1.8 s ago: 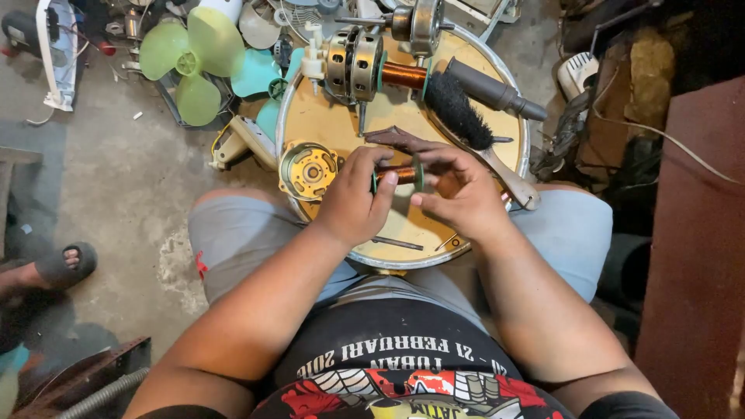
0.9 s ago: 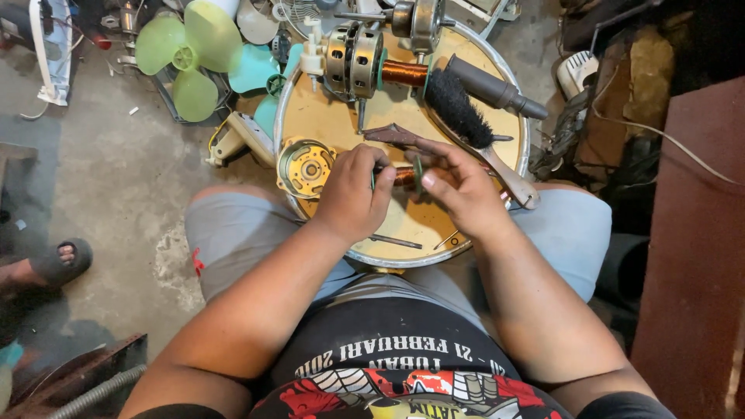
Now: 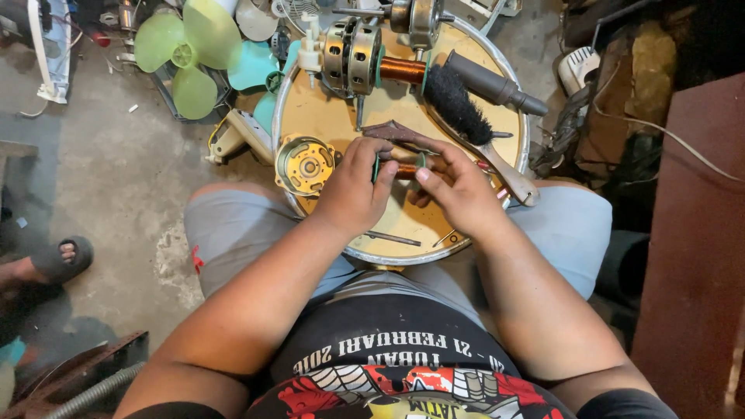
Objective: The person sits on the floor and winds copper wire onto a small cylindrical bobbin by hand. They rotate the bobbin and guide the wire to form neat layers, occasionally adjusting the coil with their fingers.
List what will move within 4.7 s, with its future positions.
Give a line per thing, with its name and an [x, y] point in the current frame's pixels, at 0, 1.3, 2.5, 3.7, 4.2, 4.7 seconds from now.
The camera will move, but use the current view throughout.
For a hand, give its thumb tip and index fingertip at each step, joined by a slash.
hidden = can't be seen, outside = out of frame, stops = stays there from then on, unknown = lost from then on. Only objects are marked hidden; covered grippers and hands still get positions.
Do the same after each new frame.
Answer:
left hand: [391, 162]/[387, 146] [393, 169]/[386, 151] [394, 167]/[384, 151] [400, 173]/[388, 155] [397, 173]/[386, 155] [405, 183]/[395, 158]
right hand: [422, 175]/[417, 141] [407, 198]/[418, 146] [412, 198]/[425, 142] [424, 186]/[427, 136] [432, 171]/[422, 148] [421, 185]/[428, 143]

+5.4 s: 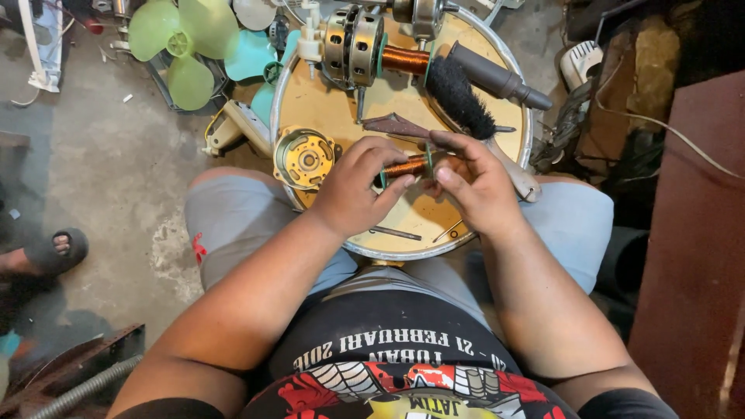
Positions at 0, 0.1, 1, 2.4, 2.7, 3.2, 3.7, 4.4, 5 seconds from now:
left hand: [409, 177]/[403, 157] [412, 185]/[413, 169] [403, 175]/[392, 148] [399, 181]/[389, 158] [407, 188]/[394, 161] [407, 186]/[395, 163] [405, 184]/[400, 162] [403, 184]/[399, 158] [400, 185]/[402, 164]
right hand: [438, 175]/[436, 138] [438, 169]/[427, 142] [424, 193]/[434, 141] [435, 170]/[429, 174] [440, 174]/[432, 177] [427, 188]/[427, 177] [419, 208]/[425, 178] [420, 196]/[424, 173] [440, 191]/[435, 181]

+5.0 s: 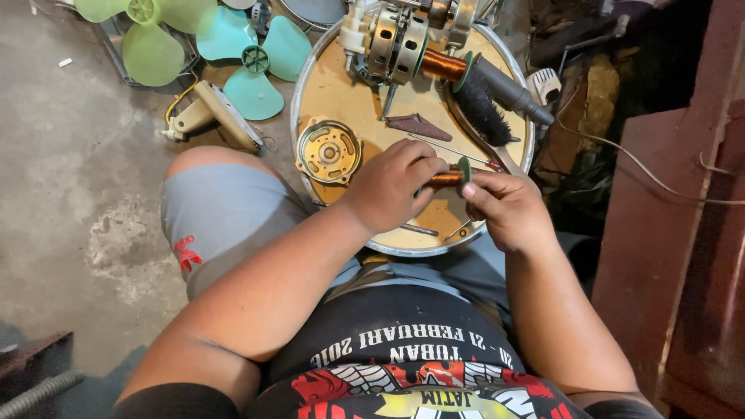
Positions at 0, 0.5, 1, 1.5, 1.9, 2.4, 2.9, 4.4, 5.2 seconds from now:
small green bobbin wound with copper wire: [442, 177] [439, 175] [439, 173] [442, 172] [442, 170] [443, 170] [443, 170] [449, 169] [457, 163]
left hand: [428, 183]/[442, 163] [438, 184]/[441, 160] [436, 183]/[439, 164] [444, 184]/[440, 155] [449, 187]/[444, 156] [443, 179]/[436, 147] [444, 180]/[438, 150] [441, 181]/[439, 144] [446, 186]/[441, 137]
right hand: [467, 191]/[461, 182] [454, 201]/[457, 176] [447, 204]/[450, 176] [456, 201]/[458, 178] [454, 203]/[454, 177] [461, 204]/[462, 178] [458, 203]/[461, 177] [449, 206]/[454, 174] [460, 187]/[466, 165]

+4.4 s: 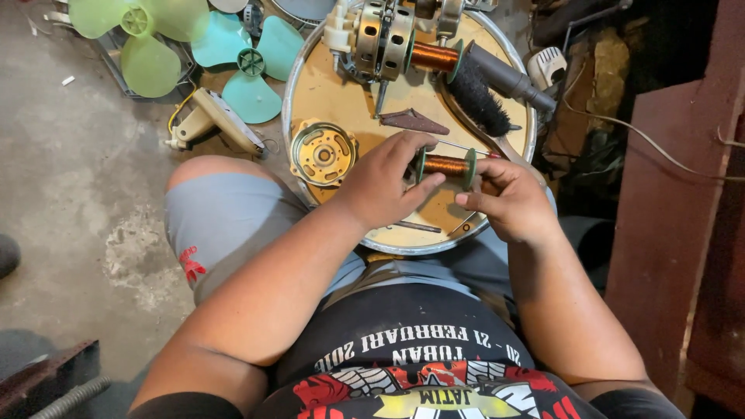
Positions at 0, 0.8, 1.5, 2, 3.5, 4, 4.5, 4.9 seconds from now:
small green bobbin wound with copper wire: [446, 165] [453, 158] [455, 160] [450, 159] [450, 156] [444, 151] stops
left hand: [437, 179]/[433, 141] [443, 183]/[434, 133] [437, 183]/[444, 144] [435, 179]/[439, 133] [433, 179]/[426, 152] [429, 160]/[417, 140] [433, 163]/[419, 128] [438, 165]/[424, 132]
right hand: [448, 202]/[452, 170] [459, 183]/[464, 159] [478, 167]/[467, 162] [475, 169]/[467, 169] [470, 166]/[467, 163] [463, 160]/[458, 159] [453, 170]/[451, 150] [458, 173]/[456, 151]

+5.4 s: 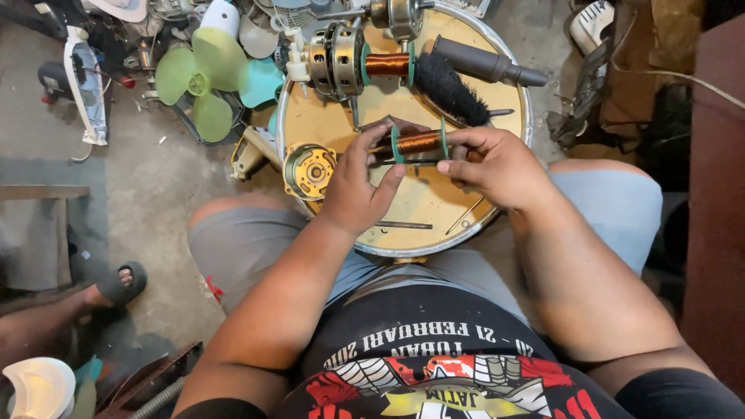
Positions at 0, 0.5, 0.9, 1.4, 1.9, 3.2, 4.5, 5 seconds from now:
left hand: [402, 168]/[381, 132] [406, 184]/[386, 149] [409, 177]/[396, 145] [413, 184]/[391, 142] [416, 186]/[391, 144] [401, 174]/[385, 158] [385, 163]/[378, 161] [387, 162]/[378, 157]
right hand: [441, 169]/[438, 143] [431, 168]/[428, 159] [441, 162]/[438, 162] [444, 165]/[441, 158] [439, 166]/[438, 152] [438, 177]/[432, 153] [430, 182]/[427, 160] [432, 180]/[429, 155]

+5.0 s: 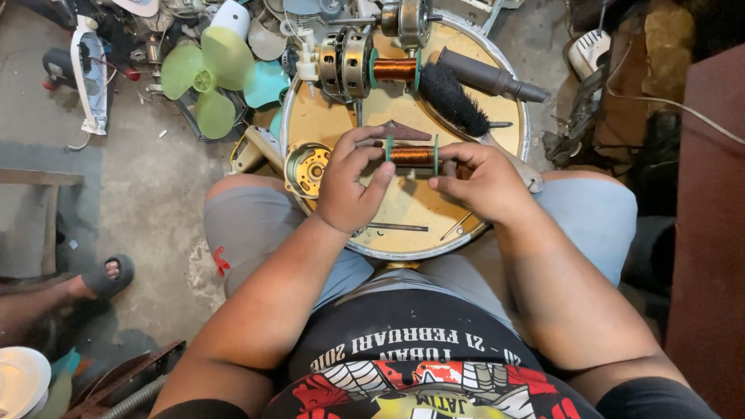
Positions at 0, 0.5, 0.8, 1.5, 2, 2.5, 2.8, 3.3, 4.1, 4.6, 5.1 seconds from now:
right hand: [431, 184]/[429, 159] [429, 185]/[427, 167] [429, 171]/[426, 168] [425, 192]/[426, 166] [423, 189]/[423, 164] [429, 171]/[426, 158] [425, 180]/[425, 160] [421, 182]/[424, 167] [420, 172]/[422, 154] stops

